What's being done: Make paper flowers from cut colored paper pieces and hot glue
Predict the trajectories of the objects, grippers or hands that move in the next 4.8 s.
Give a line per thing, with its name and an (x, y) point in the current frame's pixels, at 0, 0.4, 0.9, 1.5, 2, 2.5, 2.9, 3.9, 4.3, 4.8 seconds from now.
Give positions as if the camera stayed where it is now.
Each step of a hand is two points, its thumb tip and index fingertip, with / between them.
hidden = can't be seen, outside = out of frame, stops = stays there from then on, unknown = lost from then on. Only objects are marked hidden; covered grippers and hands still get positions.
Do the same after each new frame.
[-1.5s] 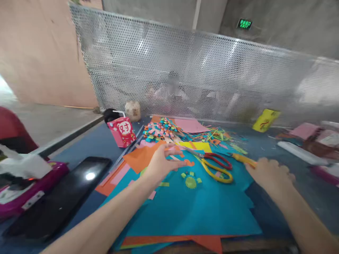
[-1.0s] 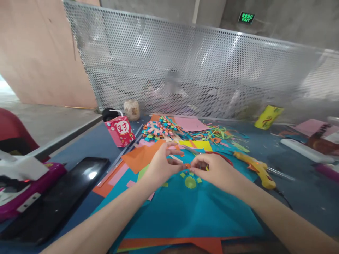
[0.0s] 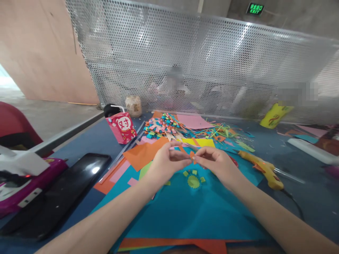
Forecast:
green paper flower base with strips: (193, 181) (193, 181) (194, 181) (200, 173) (203, 164) stops
small orange paper petal: (192, 155) (192, 153) (180, 146) (183, 147) (188, 155) (194, 160) stops
left hand: (192, 162)/(185, 145) (191, 157)/(181, 140) (183, 151)/(178, 142) (183, 152)/(184, 149) (187, 157)/(189, 151) (191, 161)/(188, 143) (191, 164)/(192, 146) (194, 161)/(193, 146) (194, 162)/(193, 145) (193, 158)/(192, 145)
right hand: (193, 157)/(195, 160) (191, 156)/(196, 161) (192, 178)/(191, 167) (199, 172)/(198, 160) (202, 160)/(204, 152) (204, 160)/(207, 151) (203, 162)/(207, 153) (204, 161)/(207, 152) stops

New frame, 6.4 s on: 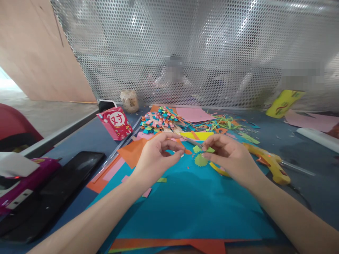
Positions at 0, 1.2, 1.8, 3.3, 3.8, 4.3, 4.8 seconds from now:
small orange paper petal: (188, 152) (191, 157) (188, 157) (192, 158) hidden hidden hidden
left hand: (184, 152)/(181, 138) (189, 156)/(191, 142) (189, 150)/(190, 142) (192, 158)/(192, 139) (193, 155)/(189, 140) stops

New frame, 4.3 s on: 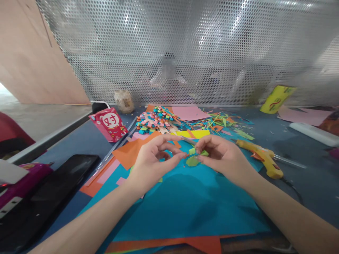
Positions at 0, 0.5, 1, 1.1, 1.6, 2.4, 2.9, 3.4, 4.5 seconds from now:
green paper flower base with strips: (193, 159) (193, 160) (199, 167) (198, 169) (200, 167) (199, 167) (198, 168) (211, 135) (191, 164)
small orange paper petal: hidden hidden (187, 166) (184, 169) (189, 166) (187, 167) (186, 168) hidden (181, 155)
left hand: (185, 154)/(182, 139) (185, 153)/(182, 139) (183, 154)/(185, 144) (186, 160)/(187, 146) (189, 162)/(187, 145) (190, 161)/(188, 146) (190, 164)/(187, 146) (178, 146)/(178, 139) (180, 152)/(180, 137)
right hand: (196, 157)/(198, 150) (195, 156)/(197, 150) (209, 195)/(200, 193) (209, 199)/(199, 196) (208, 201)/(197, 195) (206, 201)/(195, 194) (201, 201)/(195, 195) (212, 138)/(213, 136) (193, 160)/(195, 153)

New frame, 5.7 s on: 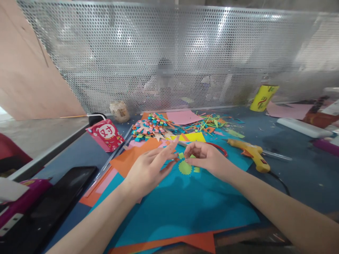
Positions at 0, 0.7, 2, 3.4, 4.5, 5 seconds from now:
green paper flower base with strips: (185, 167) (186, 165) (188, 173) (185, 167) (184, 165) (182, 166)
small orange paper petal: (176, 159) (176, 158) (176, 175) (183, 171) stops
left hand: (174, 163)/(181, 141) (172, 162)/(180, 143) (175, 161)/(167, 173) (168, 152)/(169, 143) (177, 171)/(178, 160) (177, 173)/(182, 163)
right hand: (185, 161)/(187, 155) (186, 159)/(188, 153) (193, 196)/(189, 199) (188, 168)/(181, 171) (188, 167)/(188, 173) (185, 168)/(186, 177)

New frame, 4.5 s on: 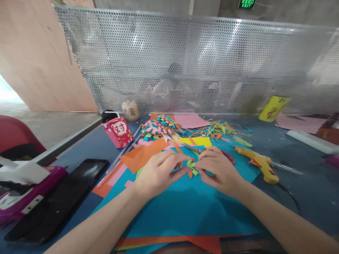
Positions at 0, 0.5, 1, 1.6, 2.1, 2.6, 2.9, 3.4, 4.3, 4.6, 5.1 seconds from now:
yellow hot glue gun: (260, 162) (260, 162) (261, 160) (263, 159) (264, 150) (219, 121) (213, 133) (216, 132) (214, 133) (214, 133) (211, 133)
left hand: (188, 171)/(189, 161) (187, 173)/(193, 164) (179, 159)/(184, 143) (183, 164)/(193, 150) (187, 163)/(189, 142) (180, 157)/(182, 139) (171, 158)/(179, 139) (162, 156)/(170, 142) (171, 153)/(179, 142) (176, 148)/(169, 134) (179, 152)/(169, 139)
right hand: (198, 168)/(198, 175) (195, 169)/(195, 178) (234, 143)/(239, 146) (250, 157)/(267, 166) (255, 151)/(265, 157) (213, 133)/(219, 125) (211, 143)/(216, 136) (213, 142)/(218, 135) (212, 143)/(217, 137) (210, 145)/(216, 136) (209, 148)/(216, 135)

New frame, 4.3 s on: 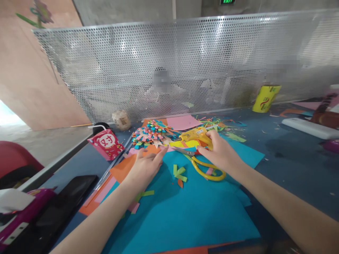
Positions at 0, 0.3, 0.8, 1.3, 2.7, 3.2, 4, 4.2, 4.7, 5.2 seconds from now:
yellow hot glue gun: (198, 136) (196, 136) (194, 137) (192, 138) (191, 140) (192, 140) (191, 142) (190, 143) (187, 146) (187, 146)
small orange paper petal: hidden (159, 154) (160, 157) (159, 157) (161, 159) (163, 161) stops
left hand: (159, 161)/(167, 148) (161, 156)/(155, 141) (164, 160)/(156, 146) (161, 157)/(161, 151) (162, 160)/(163, 159) (165, 165)/(164, 155) (162, 158)/(162, 158) (162, 157)/(163, 159) stops
right hand: (199, 146)/(204, 138) (197, 148)/(203, 138) (195, 151)/(201, 137) (194, 153)/(202, 138) (193, 154)/(201, 141) (194, 153)/(201, 139) (193, 153)/(199, 141) (193, 153)/(198, 142) (193, 155)/(194, 148) (193, 155)/(195, 147)

